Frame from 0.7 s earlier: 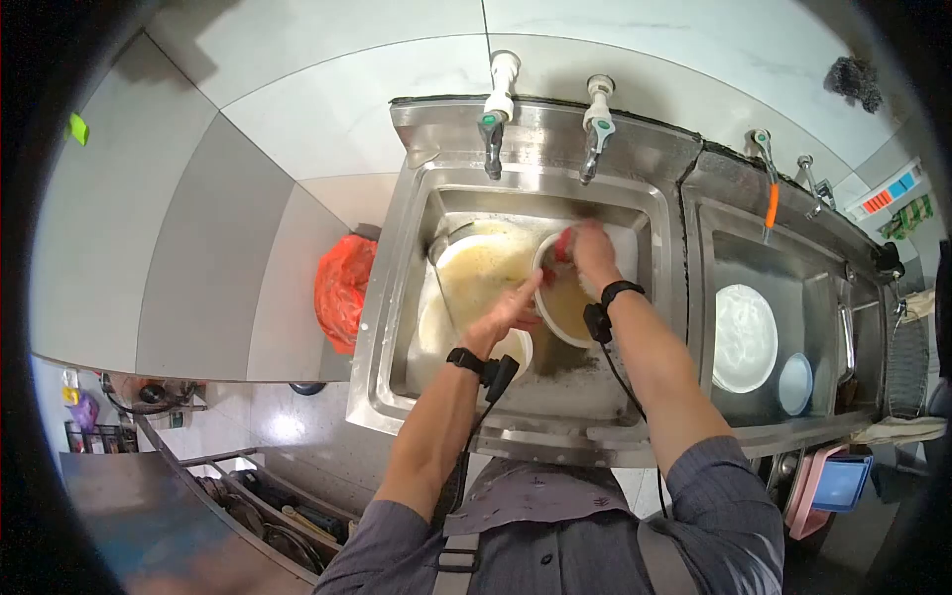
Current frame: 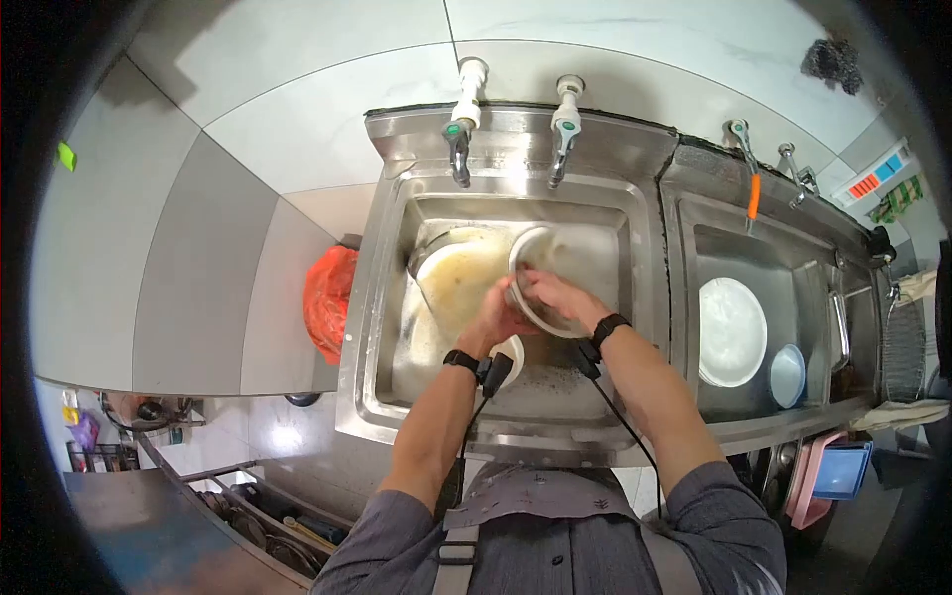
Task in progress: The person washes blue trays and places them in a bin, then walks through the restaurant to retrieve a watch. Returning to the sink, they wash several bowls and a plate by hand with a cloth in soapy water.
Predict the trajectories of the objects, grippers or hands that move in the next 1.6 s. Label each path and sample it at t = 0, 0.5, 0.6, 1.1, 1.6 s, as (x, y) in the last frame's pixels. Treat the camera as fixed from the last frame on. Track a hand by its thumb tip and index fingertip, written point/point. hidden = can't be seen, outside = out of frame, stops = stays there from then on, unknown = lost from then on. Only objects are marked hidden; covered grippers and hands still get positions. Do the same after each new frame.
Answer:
large white bowl: (552, 281) (556, 290) (557, 300) (537, 296) (521, 288)
red dishcloth: (522, 289) (539, 322) (531, 303) (556, 294) (528, 309)
left hand: (516, 277)/(532, 283) (530, 311)/(534, 301) (527, 319)/(532, 301) (513, 323)/(498, 287) (494, 303)/(478, 281)
right hand: (526, 291)/(517, 283) (545, 318)/(531, 314) (532, 300)/(519, 293) (542, 300)/(544, 288) (504, 336)/(495, 330)

